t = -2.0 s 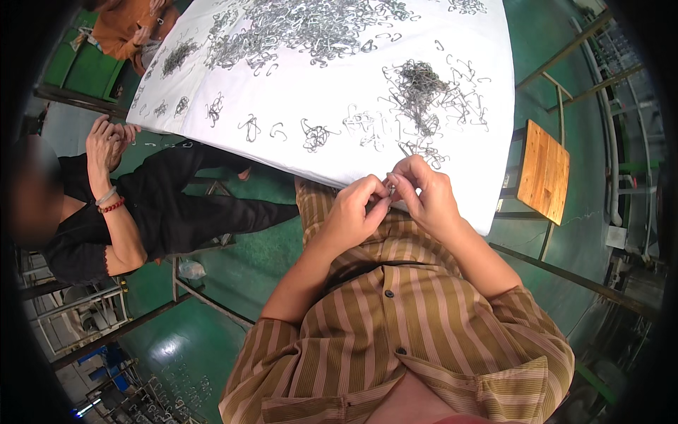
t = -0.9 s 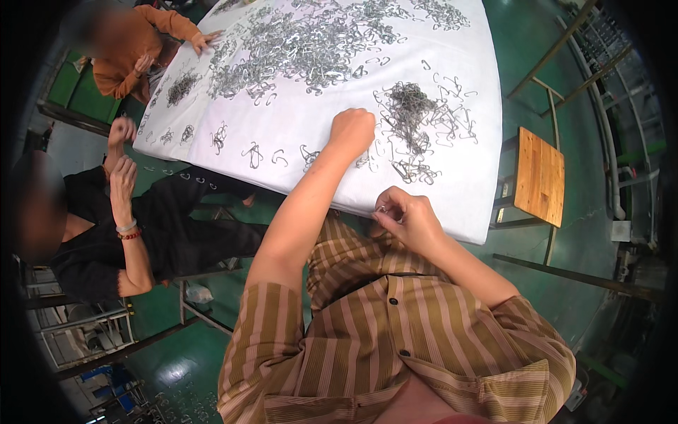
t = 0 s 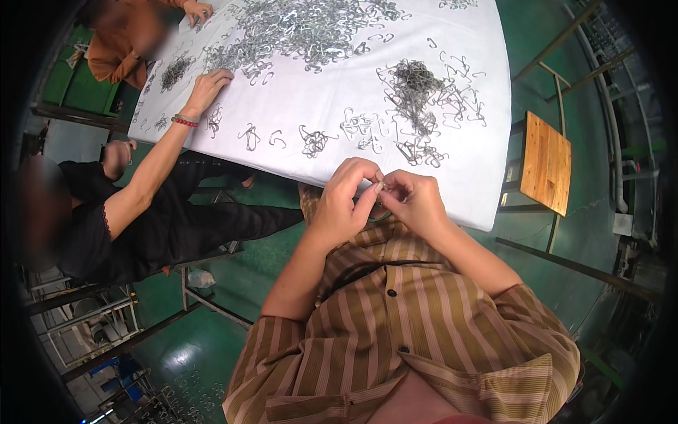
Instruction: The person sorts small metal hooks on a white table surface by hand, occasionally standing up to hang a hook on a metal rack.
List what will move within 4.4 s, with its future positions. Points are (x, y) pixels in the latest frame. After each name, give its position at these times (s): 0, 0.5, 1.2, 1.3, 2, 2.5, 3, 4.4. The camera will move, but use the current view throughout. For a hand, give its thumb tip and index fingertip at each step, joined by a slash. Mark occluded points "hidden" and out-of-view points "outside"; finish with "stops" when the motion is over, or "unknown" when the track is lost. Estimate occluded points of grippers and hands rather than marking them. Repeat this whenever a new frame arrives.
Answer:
small metal hook: hidden hidden (397, 144) (394, 154) (387, 188) (386, 190) (388, 180) hidden
left hand: (375, 182)/(375, 178) (370, 191)/(372, 187) (380, 187)/(379, 184) (384, 188)/(381, 183) (376, 159)/(377, 155) (386, 135)/(385, 136) (379, 172)/(375, 168) (371, 185)/(369, 179)
right hand: (380, 195)/(383, 189) (392, 138)/(400, 131) (400, 151)/(407, 150) (399, 163)/(405, 161) (396, 193)/(402, 190) (394, 195)/(402, 193) (395, 186)/(402, 185) (380, 141)/(384, 140)

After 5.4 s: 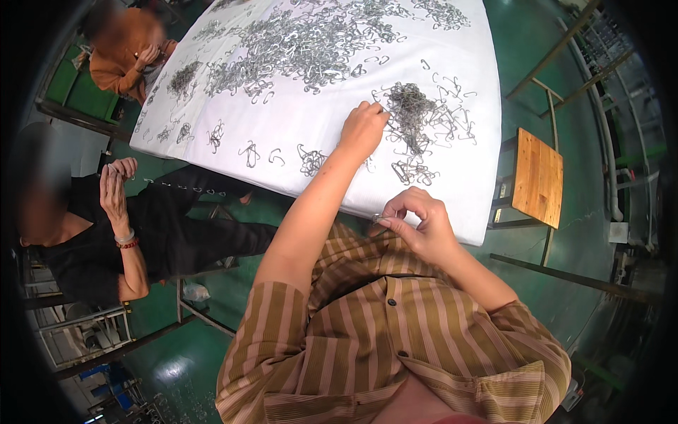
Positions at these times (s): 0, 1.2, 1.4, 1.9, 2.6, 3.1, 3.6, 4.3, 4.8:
chain of linked metal hooks: (377, 220) (373, 209) (372, 212) (369, 214) (373, 212) (380, 200) (386, 219) (374, 223) (373, 225)
small metal hook: hidden hidden hidden (363, 150) (369, 166) (380, 198) (386, 216) (374, 221) (373, 224)
left hand: (380, 122)/(383, 121) (364, 199)/(366, 198) (361, 199)/(365, 195) (365, 210)/(366, 207) (366, 201)/(365, 197) (375, 208)/(376, 199) (373, 132)/(374, 133) (350, 143)/(349, 143) (328, 145)/(329, 143)
right hand: (384, 222)/(390, 217) (383, 211)/(389, 208) (379, 215)/(385, 211) (367, 153)/(368, 144) (376, 165)/(371, 163) (389, 199)/(388, 197) (395, 217)/(394, 216) (384, 224)/(381, 221) (383, 225)/(381, 223)

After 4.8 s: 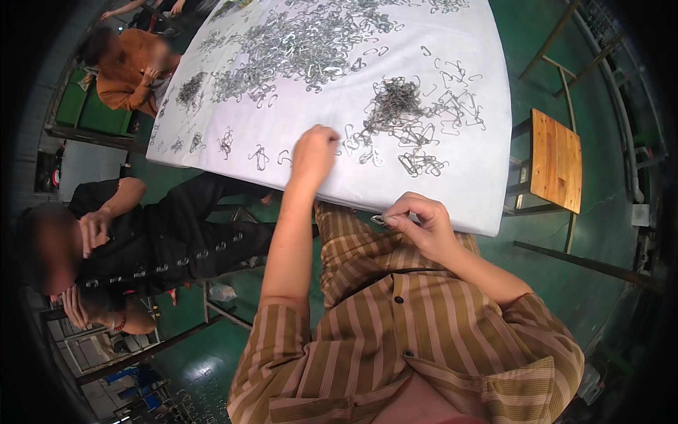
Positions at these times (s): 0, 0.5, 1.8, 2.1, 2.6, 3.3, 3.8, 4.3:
chain of linked metal hooks: (379, 220) (380, 221) (371, 218) (375, 221) (375, 219) (378, 219) (387, 212) (380, 200)
small metal hook: hidden hidden hidden hidden hidden (376, 158) (381, 176) (376, 188)
left hand: (333, 143)/(335, 140) (396, 132)/(394, 131) (362, 211)/(361, 205) (364, 217)/(365, 213) (366, 216)/(366, 213) (369, 215)/(367, 211) (381, 206)/(380, 201) (381, 201)/(375, 197)
right hand: (389, 220)/(386, 217) (392, 221)/(389, 218) (389, 178)/(390, 168) (369, 158)/(369, 140) (352, 151)/(355, 144) (380, 147)/(387, 148) (390, 174)/(388, 166) (386, 190)/(386, 186)

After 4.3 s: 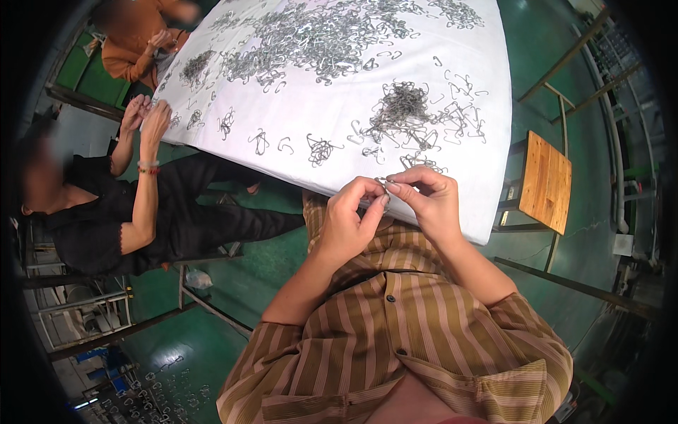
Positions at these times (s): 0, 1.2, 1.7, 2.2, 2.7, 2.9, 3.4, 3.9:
chain of linked metal hooks: (383, 195) (388, 199) (386, 196) (383, 198) (373, 196) (354, 195) (189, 230) hidden
left hand: (384, 197)/(379, 192) (368, 112)/(367, 111) (373, 178)/(371, 173) (371, 184)/(372, 177) (358, 180)/(358, 172) (341, 177)/(336, 170) unknown
right hand: (391, 186)/(391, 182) (392, 194)/(395, 192) (392, 186)/(393, 184) (387, 192)/(389, 190) (385, 193)/(383, 188) (378, 186)/(379, 174) (374, 203)/(364, 163) (383, 192)/(365, 150)

